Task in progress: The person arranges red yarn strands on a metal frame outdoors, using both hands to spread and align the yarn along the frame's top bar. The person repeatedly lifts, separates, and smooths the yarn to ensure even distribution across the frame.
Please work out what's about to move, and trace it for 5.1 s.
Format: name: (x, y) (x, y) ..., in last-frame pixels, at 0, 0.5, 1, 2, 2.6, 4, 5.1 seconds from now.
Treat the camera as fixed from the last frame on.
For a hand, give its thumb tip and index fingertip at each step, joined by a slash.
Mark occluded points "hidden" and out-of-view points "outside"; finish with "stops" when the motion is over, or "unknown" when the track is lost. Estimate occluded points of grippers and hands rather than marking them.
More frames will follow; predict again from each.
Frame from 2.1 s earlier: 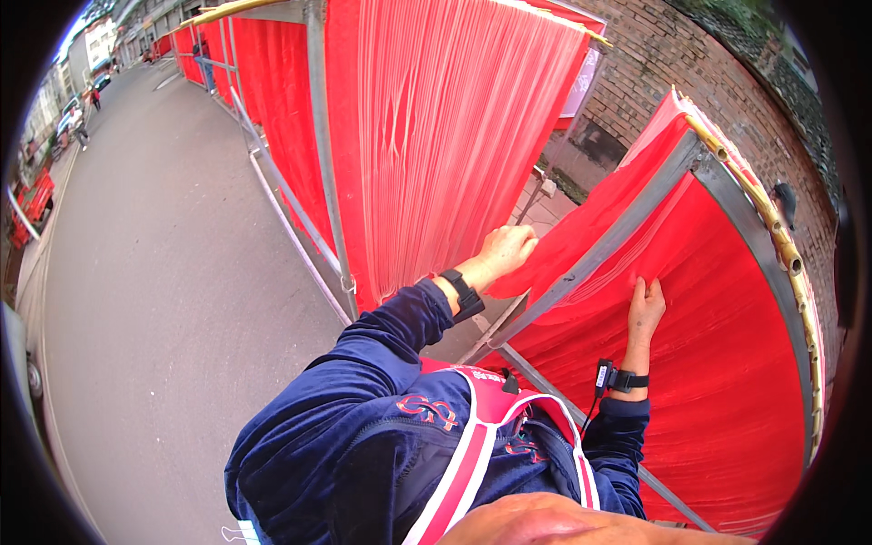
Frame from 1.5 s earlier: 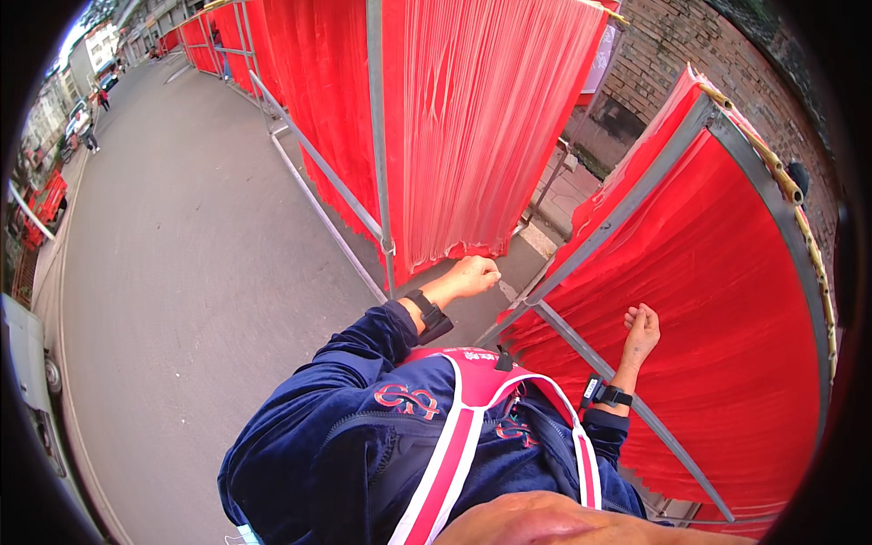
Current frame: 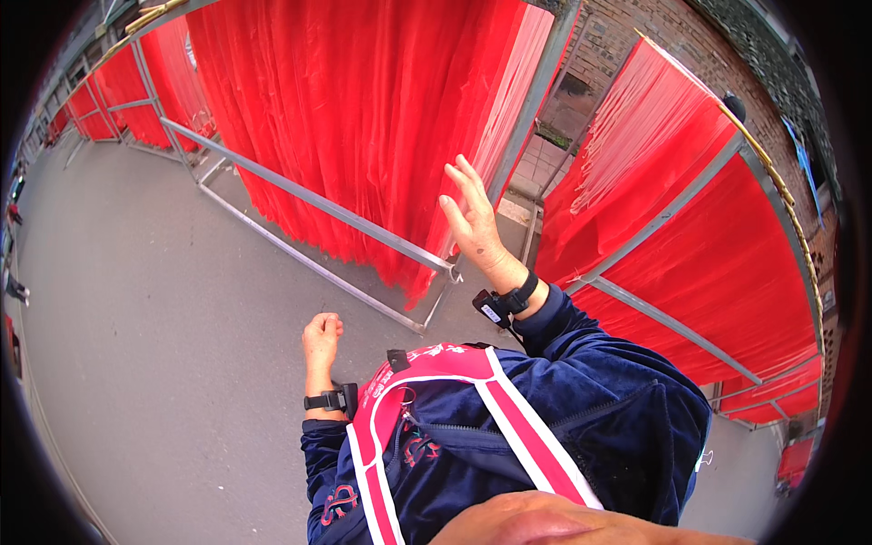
hanging red yarn skein: (497, 109) (497, 109) (497, 109) (491, 135) (489, 128) (516, 143) (485, 157)
left hand: (332, 316)/(337, 318) (311, 259)/(315, 263) (366, 242)/(369, 246) (490, 84)/(485, 79) (479, 77)/(481, 78) (466, 129)/(462, 128) (412, 136)/(408, 139)
right hand: (443, 200)/(448, 168) (456, 156)/(476, 138) (472, 160)/(498, 150) (468, 172)/(481, 157) (477, 110)/(501, 99) (491, 154)/(495, 151) (499, 196)/(495, 196)

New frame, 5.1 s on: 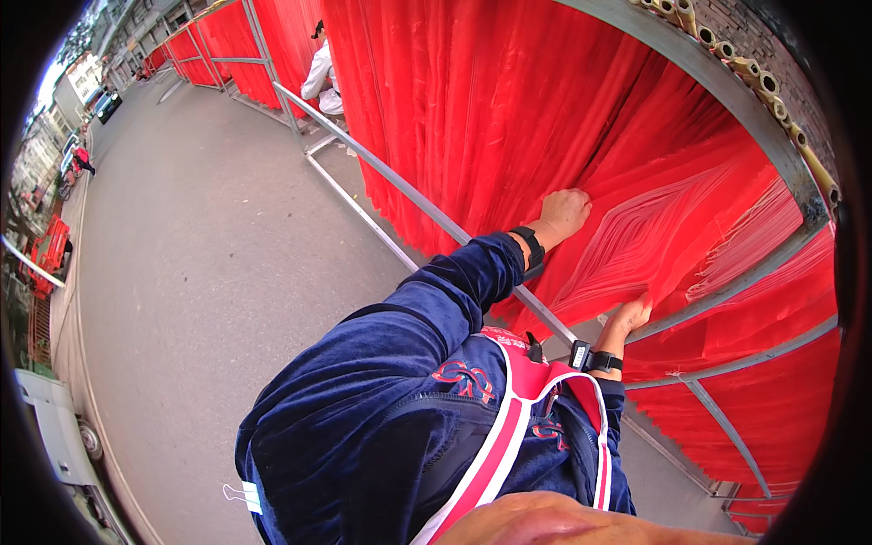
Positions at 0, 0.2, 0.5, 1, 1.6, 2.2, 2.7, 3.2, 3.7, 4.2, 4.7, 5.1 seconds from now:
hanging red yarn skein: (640, 238) (643, 248) (639, 265) (646, 261) (620, 260) (608, 257) (612, 265) (641, 270) (700, 248) stops
hanging red yarn skein: hidden hidden hidden hidden hidden hidden hidden (615, 231) (615, 231) (646, 206) stops
left hand: (590, 209)/(583, 208) (597, 247)/(589, 245) (584, 265)/(579, 264) (594, 292)/(589, 274) (574, 239)/(571, 239) (559, 207)/(552, 204) (563, 210)/(557, 209) (576, 289)/(574, 285) (617, 234)/(623, 225) (636, 210)/(636, 211) (638, 216)/(636, 218) (637, 212)/(633, 210)
right hand: (646, 291)/(641, 285) (632, 289)/(627, 286) (604, 298)/(603, 298) (589, 301)/(583, 309) (604, 307)/(604, 310) (631, 317)/(633, 316) (637, 318)/(629, 320) (588, 315)/(585, 324) (625, 244)/(646, 231) (641, 211)/(659, 215) (646, 211)/(654, 212) (645, 207)/(649, 209)

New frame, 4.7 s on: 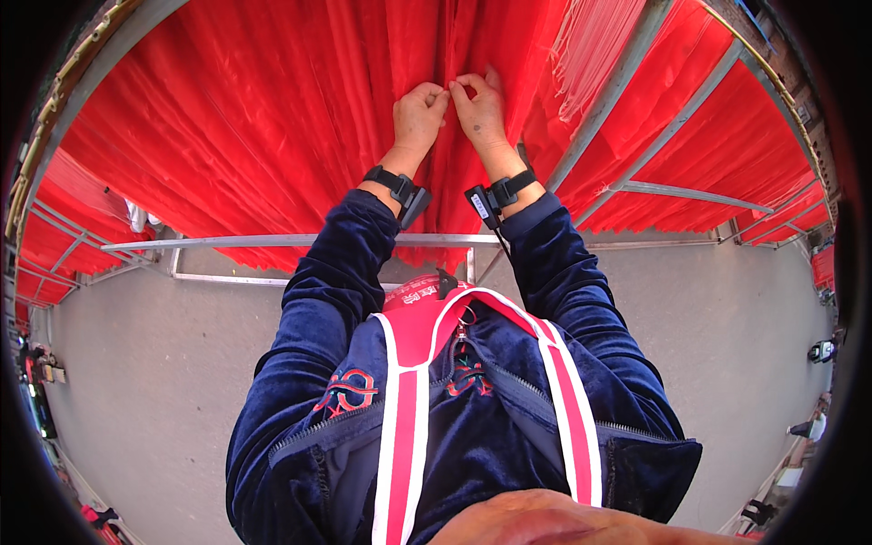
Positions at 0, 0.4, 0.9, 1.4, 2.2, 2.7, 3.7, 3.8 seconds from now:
hanging red yarn skein: (451, 84) (447, 86) (447, 88) (440, 89) (441, 101) (411, 96) (402, 97) (390, 98)
left hand: (446, 95)/(446, 97) (442, 91)/(437, 93) (432, 92)/(433, 93) (424, 91)/(424, 92) (385, 85)/(385, 88) (377, 149)/(380, 151) (267, 423)/(272, 421) (262, 423)/(267, 421)
right hand: (449, 84)/(459, 79) (446, 82)/(452, 80) (448, 85)/(461, 77) (444, 80)/(457, 72) (490, 83)/(495, 89) (467, 120)/(466, 99) (363, 123)/(398, 90) (355, 126)/(392, 93)

